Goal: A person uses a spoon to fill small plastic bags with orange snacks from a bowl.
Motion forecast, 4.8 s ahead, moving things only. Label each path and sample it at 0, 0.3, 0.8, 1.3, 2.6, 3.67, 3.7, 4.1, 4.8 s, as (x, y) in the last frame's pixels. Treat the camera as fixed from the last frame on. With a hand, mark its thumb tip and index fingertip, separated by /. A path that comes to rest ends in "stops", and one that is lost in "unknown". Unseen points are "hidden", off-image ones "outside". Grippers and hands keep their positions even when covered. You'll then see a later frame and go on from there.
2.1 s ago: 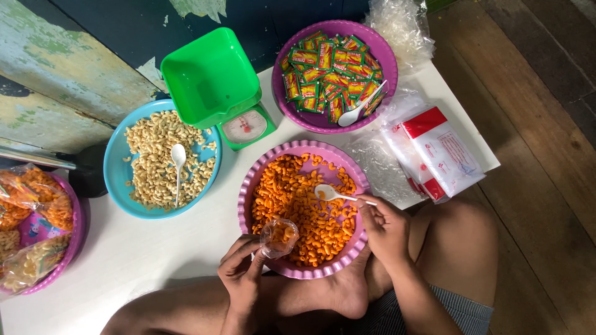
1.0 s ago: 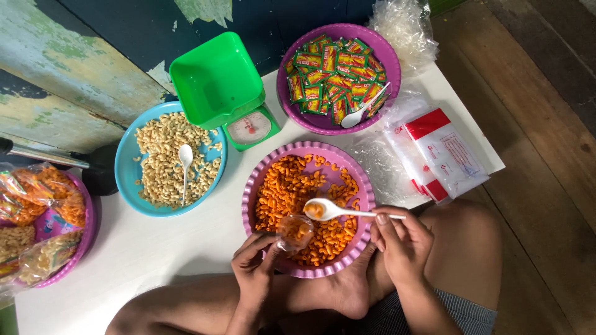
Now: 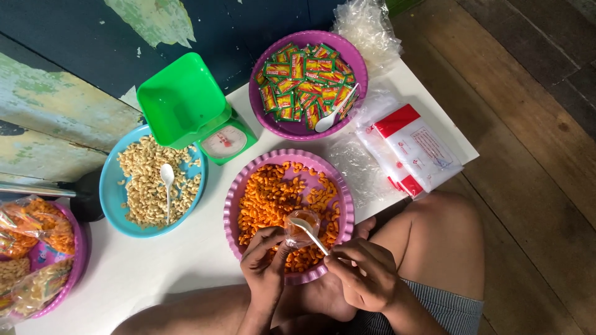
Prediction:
white plastic spoon: (312, 237) (319, 238) (342, 200) (334, 204) (336, 200) (323, 213) (322, 213) (305, 220) (304, 231)
small clear plastic bag: (301, 229) (297, 228) (279, 228) (279, 227) (279, 222) stops
left hand: (289, 241)/(289, 234) (284, 240)/(284, 234) (267, 242)/(266, 236) (266, 241)/(265, 236) (266, 236)/(267, 231) (276, 233)/(276, 228) (276, 233)/(276, 228) (272, 234)/(271, 228) (270, 233)/(269, 231)
right hand: (342, 265)/(329, 260) (349, 265)/(344, 261) (353, 207)/(347, 201) (349, 206)/(344, 200) (359, 199)/(356, 196) (351, 221)/(346, 212) (349, 223)/(344, 214) (334, 241)/(327, 233) (333, 248)/(328, 245)

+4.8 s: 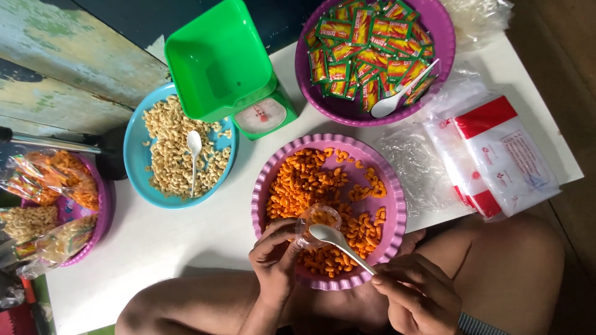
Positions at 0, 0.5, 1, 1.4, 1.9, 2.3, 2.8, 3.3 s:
white plastic spoon: (347, 250) (384, 244) (388, 208) (381, 201) (387, 188) (372, 190) (347, 202) (358, 199)
small clear plastic bag: (319, 226) (314, 226) (310, 228) (311, 226) (309, 220) (299, 217) (291, 211) (286, 207)
left hand: (303, 237)/(302, 235) (298, 238)/(297, 236) (293, 238)/(292, 235) (293, 234)/(294, 232) (292, 226)/(291, 224) (282, 226)/(280, 221) (274, 219)/(274, 216) (270, 216)/(270, 214)
right hand: (382, 279)/(377, 276) (425, 258)/(426, 255) (422, 219)/(422, 213) (408, 214)/(407, 207) (408, 202)/(405, 193) (389, 203)/(387, 194) (365, 218)/(360, 204) (383, 211)/(386, 198)

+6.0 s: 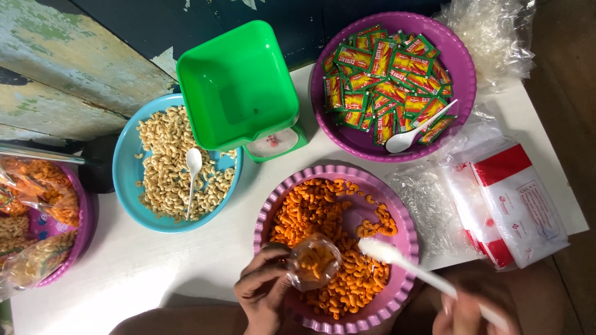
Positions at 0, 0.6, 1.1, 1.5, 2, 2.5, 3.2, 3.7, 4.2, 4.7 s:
white plastic spoon: (417, 271) (371, 250) (372, 250) (373, 251) (379, 251) (378, 250) (382, 248) (392, 260) (388, 257) (393, 265)
small clear plastic bag: (314, 262) (297, 252) (297, 253) (298, 254) (298, 255) (298, 255) (298, 255) (302, 259) stops
left hand: (294, 272)/(292, 269) (279, 261)/(279, 259) (279, 263)/(279, 261) (280, 264)/(279, 261) (280, 262)/(279, 261) (281, 264)/(280, 261) (281, 263)/(281, 262) (285, 266)/(283, 264) (285, 267)/(284, 264) (287, 270)/(287, 269)
right hand: (467, 295)/(461, 295) (392, 257)/(386, 251) (396, 260)/(392, 252) (403, 259)/(400, 249) (412, 258)/(409, 251) (412, 258)/(410, 251) (417, 259)/(417, 250) (428, 282)/(431, 272) (423, 281)/(425, 272) (431, 294)/(432, 284)

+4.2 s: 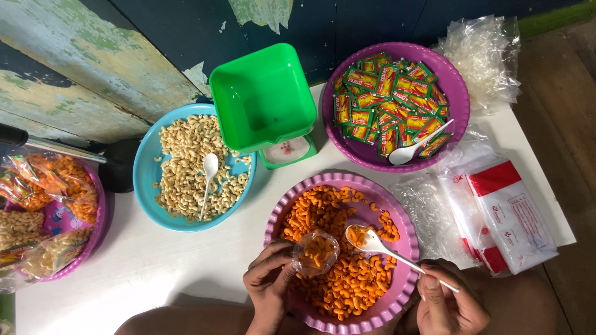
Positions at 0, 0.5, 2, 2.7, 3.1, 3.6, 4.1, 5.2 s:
white plastic spoon: (394, 255) (399, 262) (383, 289) (400, 246) (377, 253) (377, 251) (381, 247) (385, 248)
small clear plastic bag: (316, 253) (318, 254) (333, 272) (305, 263) (292, 256) (294, 257) (298, 258) (300, 259)
left hand: (299, 260)/(297, 257) (301, 262)/(301, 260) (316, 280)/(316, 275) (287, 270)/(286, 265) (276, 264)/(275, 259) (278, 266)/(276, 260) (282, 265)/(281, 262) (283, 266)/(286, 264)
right hand: (427, 277)/(428, 269) (435, 287)/(435, 279) (425, 306)/(418, 302) (427, 261)/(424, 252) (399, 259)/(391, 254) (404, 260)/(400, 252) (399, 264)/(397, 252) (418, 257)/(416, 247)

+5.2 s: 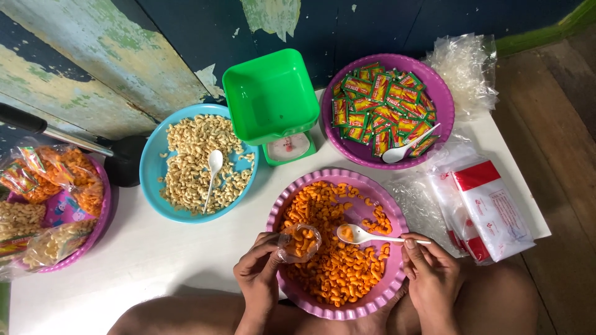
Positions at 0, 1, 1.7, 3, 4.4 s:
white plastic spoon: (377, 238) (363, 260) (323, 274) (335, 275) (338, 275)
small clear plastic bag: (300, 243) (313, 249) (317, 252) (306, 270) (309, 268)
left hand: (284, 249)/(286, 248) (299, 254)/(300, 252) (302, 263)/(301, 263) (291, 273)/(291, 272) (296, 272)/(295, 270)
right hand: (407, 245)/(405, 237) (389, 277)/(392, 266) (344, 299)/(335, 300) (365, 284)/(365, 280) (368, 284)/(364, 281)

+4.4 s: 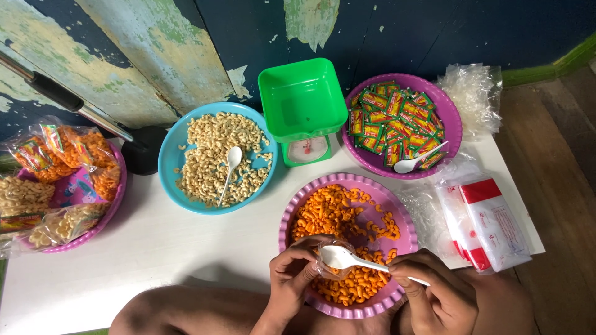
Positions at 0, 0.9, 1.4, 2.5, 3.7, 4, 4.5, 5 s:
white plastic spoon: (367, 263) (367, 270) (368, 271) (390, 253) (397, 261) (361, 269) (357, 277) (355, 276)
small clear plastic bag: (333, 260) (335, 260) (337, 262) (319, 248) (332, 256) stops
left hand: (320, 262)/(320, 261) (320, 264)/(319, 261) (321, 265)/(320, 263) (304, 254)/(302, 253) (320, 259)/(318, 259) (317, 260)/(314, 257) stops
right hand: (397, 272)/(392, 270) (393, 279)/(387, 281) (391, 279)/(390, 279) (406, 258)/(402, 252) (448, 278)/(434, 273) (398, 305)/(387, 295) (400, 308)/(387, 310) (391, 309)/(387, 305)

